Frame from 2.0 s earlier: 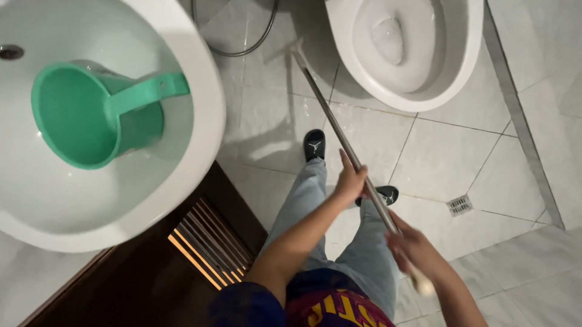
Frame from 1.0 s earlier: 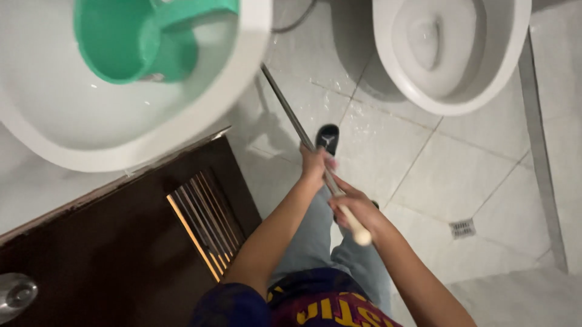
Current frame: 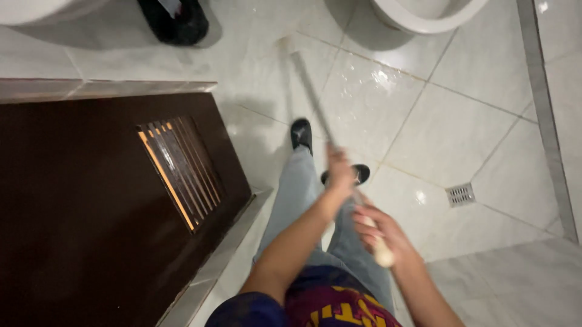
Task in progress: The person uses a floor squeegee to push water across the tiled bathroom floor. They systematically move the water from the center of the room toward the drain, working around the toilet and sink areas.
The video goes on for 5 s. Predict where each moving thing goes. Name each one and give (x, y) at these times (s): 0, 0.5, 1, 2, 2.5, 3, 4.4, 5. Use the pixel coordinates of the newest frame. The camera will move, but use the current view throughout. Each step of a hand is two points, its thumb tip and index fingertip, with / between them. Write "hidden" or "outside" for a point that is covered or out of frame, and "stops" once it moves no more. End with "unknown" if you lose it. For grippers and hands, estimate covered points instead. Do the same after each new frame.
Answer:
long-handled floor squeegee: (329, 141) (297, 141) (322, 137) (326, 126) (415, 208) (362, 157) (443, 214) (325, 133)
left hand: (340, 157)/(333, 147) (310, 148)/(296, 142) (341, 154)/(320, 138) (338, 147)/(321, 126) (424, 232)/(404, 200) (374, 173)/(350, 149) (463, 230)/(428, 202) (344, 147)/(320, 134)
right hand: (361, 210)/(354, 191) (339, 186)/(329, 178) (353, 201)/(345, 181) (352, 181)/(353, 193) (442, 285)/(442, 286) (399, 226)/(389, 204) (500, 298)/(485, 277) (360, 184)/(357, 171)

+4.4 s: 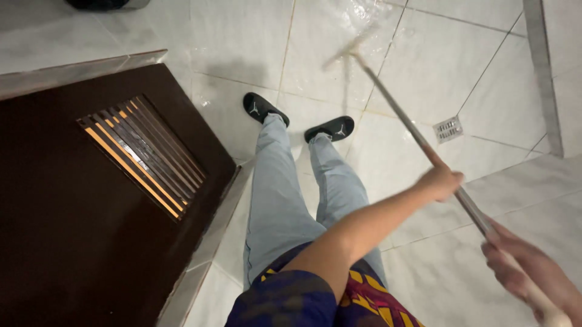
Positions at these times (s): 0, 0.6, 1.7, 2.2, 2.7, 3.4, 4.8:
long-handled floor squeegee: (435, 161) (297, 91) (347, 93) (434, 198) (368, 156) (336, 98) (252, 17)
left hand: (455, 174)/(418, 149) (322, 103)/(293, 91) (336, 101)/(321, 83) (435, 204)/(415, 173) (362, 172)/(348, 147) (330, 104)/(309, 85) (262, 43)/(252, 38)
right hand: (496, 240)/(480, 220) (342, 147)/(338, 131) (379, 136)/(382, 150) (442, 242)/(443, 248) (396, 208)/(396, 213) (372, 139)/(381, 153) (279, 72)/(272, 79)

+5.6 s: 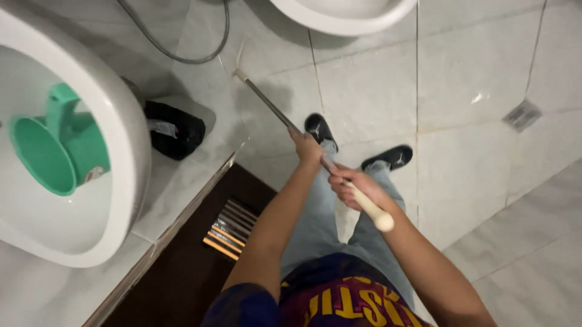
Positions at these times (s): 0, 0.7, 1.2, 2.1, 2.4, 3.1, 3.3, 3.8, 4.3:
long-handled floor squeegee: (300, 136) (428, 175) (487, 179) (522, 221) (456, 175) (529, 222) (480, 205) (493, 166) (376, 178)
left hand: (303, 135)/(288, 131) (425, 177)/(402, 161) (484, 181)/(459, 159) (513, 216)/(494, 196) (437, 162)/(417, 148) (524, 222)/(503, 197) (476, 205)/(456, 173) (489, 184)/(472, 159) (369, 170)/(346, 165)
right hand: (335, 169)/(335, 172) (483, 234)/(464, 215) (539, 241)/(547, 254) (574, 293)/outside (507, 231)/(518, 247) (565, 291)/(564, 294) (534, 268)/(512, 249) (542, 234)/(545, 246) (438, 214)/(442, 220)

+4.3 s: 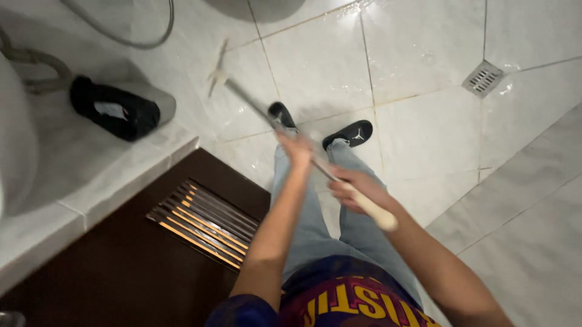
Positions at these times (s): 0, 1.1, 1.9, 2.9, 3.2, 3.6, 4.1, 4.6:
long-handled floor squeegee: (291, 138) (281, 171) (293, 199) (324, 163) (262, 172) (338, 153) (315, 184) (352, 163)
left hand: (298, 135)/(278, 132) (291, 165)/(298, 163) (336, 182)/(313, 181) (341, 159)/(319, 160) (290, 159)/(270, 164) (390, 139)/(382, 126) (345, 172)/(333, 160) (389, 153)/(380, 140)
right hand: (338, 167)/(340, 173) (317, 179)/(318, 185) (290, 232)/(309, 222) (376, 185)/(386, 169) (286, 184)/(293, 171) (379, 174)/(392, 161) (344, 185)/(348, 172) (416, 165)/(410, 152)

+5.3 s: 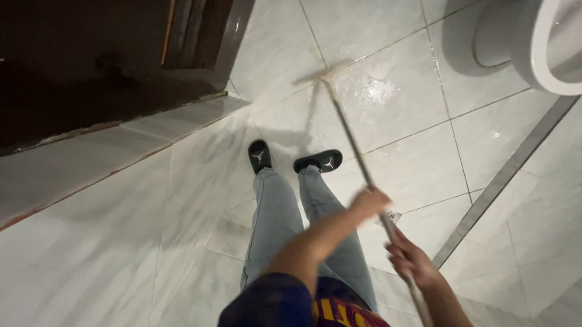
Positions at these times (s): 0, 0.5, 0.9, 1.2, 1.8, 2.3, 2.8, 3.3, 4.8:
long-handled floor squeegee: (371, 186) (328, 152) (393, 208) (344, 145) (403, 203) (337, 151) (374, 179) (368, 175) (401, 251)
left hand: (379, 202)/(385, 198) (337, 168)/(339, 163) (396, 229)/(403, 219) (355, 165)/(354, 150) (416, 231)/(401, 201) (347, 147)/(329, 135) (382, 179)/(369, 157) (369, 171)/(357, 151) (396, 231)/(385, 206)
right hand: (392, 237)/(386, 221) (348, 195)/(344, 181) (413, 264)/(404, 247) (364, 190)/(353, 178) (419, 251)/(409, 239) (358, 191)/(351, 179) (390, 244)/(379, 224) (395, 270)/(386, 246) outside/(409, 323)

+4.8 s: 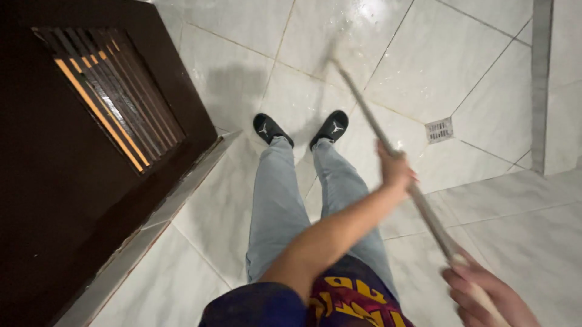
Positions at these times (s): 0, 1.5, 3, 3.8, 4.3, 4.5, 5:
long-handled floor squeegee: (406, 177) (301, 96) (387, 97) (328, 105) (350, 100) (356, 83) (444, 215)
left hand: (398, 158)/(377, 141) (314, 101)/(298, 100) (409, 119)/(381, 92) (341, 137)/(321, 105) (335, 136)/(360, 107) (355, 137)/(370, 121) (452, 257)/(459, 247)
right hand: (461, 265)/(447, 245) (363, 143)/(366, 148) (433, 184)/(432, 194) (345, 182)/(349, 159) (354, 172)/(366, 152) (368, 158)/(376, 135) (463, 294)/(476, 272)

